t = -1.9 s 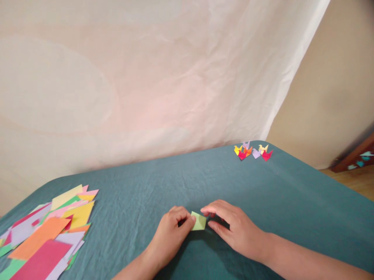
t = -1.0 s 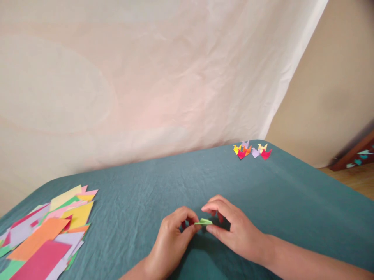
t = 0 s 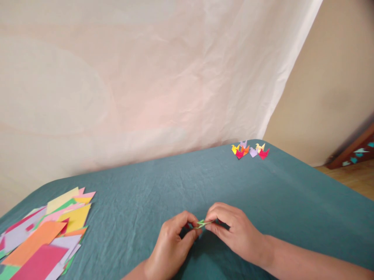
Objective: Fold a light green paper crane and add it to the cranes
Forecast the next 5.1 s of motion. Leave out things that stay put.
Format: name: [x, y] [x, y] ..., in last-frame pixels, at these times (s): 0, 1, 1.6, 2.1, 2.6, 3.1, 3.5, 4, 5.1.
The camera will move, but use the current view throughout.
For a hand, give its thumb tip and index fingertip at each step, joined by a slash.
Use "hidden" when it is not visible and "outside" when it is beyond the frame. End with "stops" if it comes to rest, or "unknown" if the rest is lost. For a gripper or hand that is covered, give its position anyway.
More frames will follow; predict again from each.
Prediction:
light green origami paper: [202, 224] [205, 225] [204, 229] [200, 227] [203, 231] [203, 232] [203, 231] [203, 233] [205, 236]
left hand: [198, 229]/[200, 229] [200, 225]/[200, 229] [203, 226]/[200, 231] [202, 225]/[200, 231] [199, 226]/[200, 219] [196, 237]/[205, 244] [197, 236]/[203, 245] [202, 245]/[201, 244] [200, 239]/[199, 245]
right hand: [208, 226]/[208, 229] [206, 223]/[208, 227] [205, 229]/[206, 230] [205, 229]/[204, 227] [207, 226]/[205, 224] [215, 230]/[207, 236] [214, 231]/[207, 236] [212, 234]/[212, 241] [213, 233]/[215, 240]

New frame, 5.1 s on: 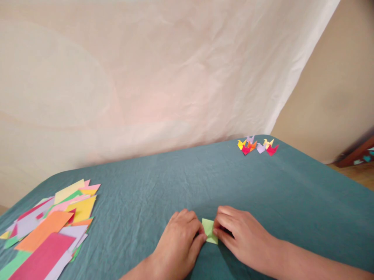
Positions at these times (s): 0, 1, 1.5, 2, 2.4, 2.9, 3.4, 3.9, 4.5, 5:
light green origami paper: [209, 231] [210, 231] [210, 230] [210, 231] [211, 231] [209, 230] [210, 230] [210, 230] [210, 231] [203, 220]
left hand: [204, 234]/[204, 240] [204, 231]/[202, 238] [205, 231]/[202, 238] [205, 231]/[203, 238] [204, 233]/[210, 232] [202, 230]/[213, 234] [206, 234]/[212, 234] [201, 234]/[213, 233] [205, 228]/[216, 215] [200, 218]/[197, 213]
right hand: [218, 228]/[219, 236] [226, 245]/[223, 249] [235, 253]/[215, 240] [235, 251]/[218, 240] [237, 250]/[222, 238] [242, 252]/[217, 232] [232, 259]/[209, 239] [236, 250]/[217, 234] [231, 240]/[227, 241] [213, 242]/[212, 236]

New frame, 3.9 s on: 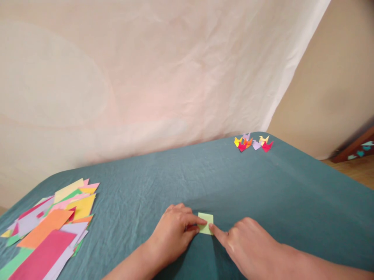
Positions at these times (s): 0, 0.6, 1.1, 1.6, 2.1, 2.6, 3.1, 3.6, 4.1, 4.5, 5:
light green origami paper: [206, 223] [206, 224] [200, 214] [208, 234] [206, 234] [205, 229] stops
left hand: [198, 227]/[208, 226] [201, 222]/[212, 209] [196, 212]/[193, 208] [199, 239]/[207, 238] [201, 242]/[201, 249] [198, 234]/[200, 242] [198, 228]/[199, 234] [197, 224]/[199, 233] [198, 223]/[199, 231] [198, 222]/[199, 230] [198, 225]/[203, 228]
right hand: [231, 241]/[213, 227] [225, 232]/[222, 233] [209, 234]/[207, 228] [214, 229]/[212, 231] [215, 239]/[218, 245] [213, 234]/[214, 237] [212, 229]/[214, 234] [214, 225]/[216, 231] [213, 228]/[211, 233] [212, 226]/[209, 233] [210, 226]/[211, 234]

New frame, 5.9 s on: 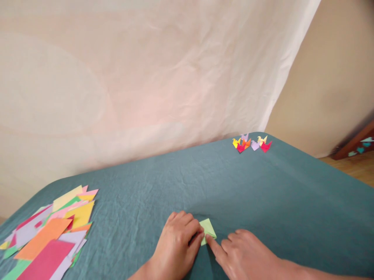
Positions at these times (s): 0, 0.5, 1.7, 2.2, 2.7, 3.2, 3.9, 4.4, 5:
light green origami paper: [207, 231] [207, 231] [205, 232] [206, 232] [206, 231] [206, 232] [207, 232] [206, 230] [200, 212]
left hand: [200, 231]/[201, 240] [200, 231]/[201, 239] [198, 227]/[201, 234] [199, 227]/[200, 232] [200, 227]/[203, 232] [200, 228]/[205, 232] [201, 231]/[206, 232] [204, 239]/[207, 217] [199, 216]/[194, 207]
right hand: [224, 253]/[209, 240] [226, 254]/[210, 240] [216, 229]/[218, 236] [216, 230]/[218, 236] [217, 230]/[218, 235] [214, 238]/[212, 244] [230, 247]/[218, 241] [221, 212]/[211, 219] [206, 226]/[207, 223]

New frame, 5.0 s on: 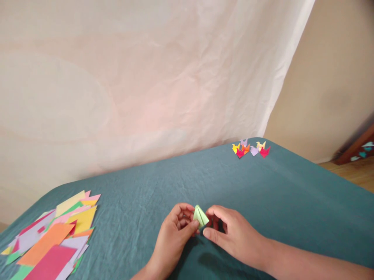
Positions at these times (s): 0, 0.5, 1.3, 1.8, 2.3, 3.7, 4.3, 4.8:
light green origami paper: [200, 217] [204, 222] [206, 221] [206, 218] [206, 218] [206, 220] [209, 217] [203, 228]
left hand: [199, 221]/[195, 211] [202, 226]/[198, 230] [200, 230]/[206, 235] [202, 224]/[202, 228] [201, 224]/[202, 215] [196, 229]/[203, 229] [184, 221]/[195, 219] [173, 215]/[185, 213]
right hand: [206, 230]/[208, 227] [209, 223]/[211, 227] [214, 228]/[216, 232] [213, 217]/[214, 222] [213, 218]/[205, 213] [208, 221]/[207, 223] [220, 213]/[208, 212] [217, 224]/[206, 228]

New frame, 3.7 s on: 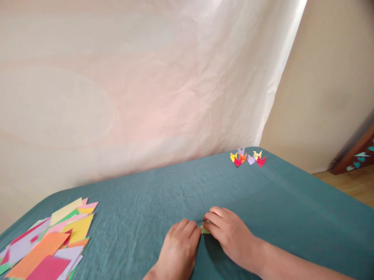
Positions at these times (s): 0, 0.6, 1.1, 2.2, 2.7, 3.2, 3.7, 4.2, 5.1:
light green origami paper: [205, 229] [208, 225] [201, 237] [177, 198] [180, 194] [180, 197] [178, 199] [179, 202] [178, 202]
left hand: [195, 238]/[201, 238] [182, 230]/[194, 227] [172, 223]/[184, 221] [179, 202]/[175, 198] [179, 201]/[177, 198] [176, 197]/[180, 198] [177, 199]/[178, 203] stops
right hand: [207, 230]/[205, 232] [219, 222]/[207, 221] [215, 232]/[204, 237] [179, 200]/[182, 201] [180, 199]/[181, 201] [178, 202]/[179, 203] [180, 199]/[180, 204] [179, 201]/[183, 206] [180, 201]/[183, 206]

